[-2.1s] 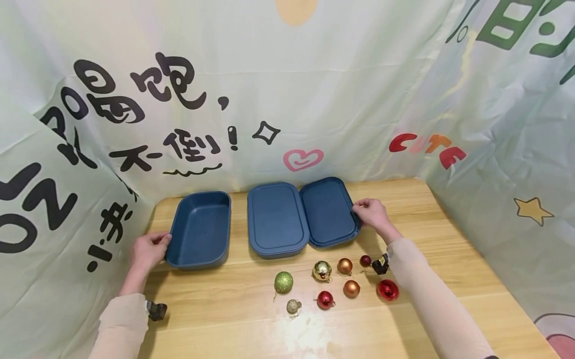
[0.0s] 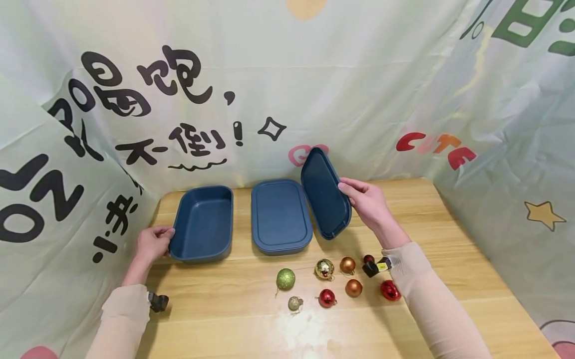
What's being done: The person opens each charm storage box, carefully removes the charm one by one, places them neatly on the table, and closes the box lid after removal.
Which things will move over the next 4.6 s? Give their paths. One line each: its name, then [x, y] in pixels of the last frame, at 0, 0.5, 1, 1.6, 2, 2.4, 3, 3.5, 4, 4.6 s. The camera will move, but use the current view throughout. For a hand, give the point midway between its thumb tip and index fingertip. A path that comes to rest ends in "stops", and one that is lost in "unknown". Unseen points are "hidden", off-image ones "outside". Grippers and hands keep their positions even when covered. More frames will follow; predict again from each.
blue plastic box lid: [325, 193] [311, 189] [283, 194] [254, 201] [246, 203] [244, 203] [242, 205] [243, 204] [242, 198] [233, 196]
left hand: [176, 232] [176, 231] [176, 232] [175, 231] [174, 227] [204, 194] [241, 176] [245, 179] [243, 179] [231, 175]
right hand: [344, 182] [329, 177] [299, 180] [268, 188] [258, 192] [254, 193] [249, 194] [248, 195] [253, 198] [243, 213]

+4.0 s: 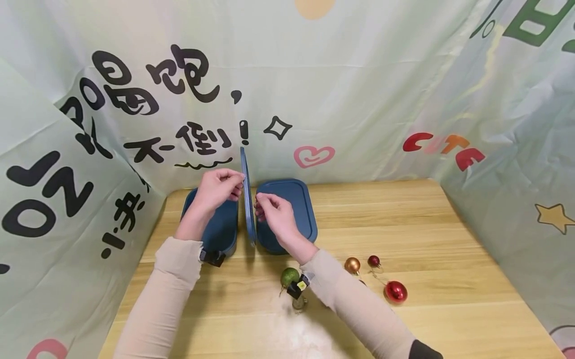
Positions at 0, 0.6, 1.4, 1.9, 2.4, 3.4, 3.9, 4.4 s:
blue plastic box lid: [248, 196] [239, 195] [210, 212] [207, 219] stops
left hand: [249, 178] [237, 174] [183, 198] [182, 210] [185, 216] stops
right hand: [259, 197] [248, 212] [243, 219] [238, 222] stops

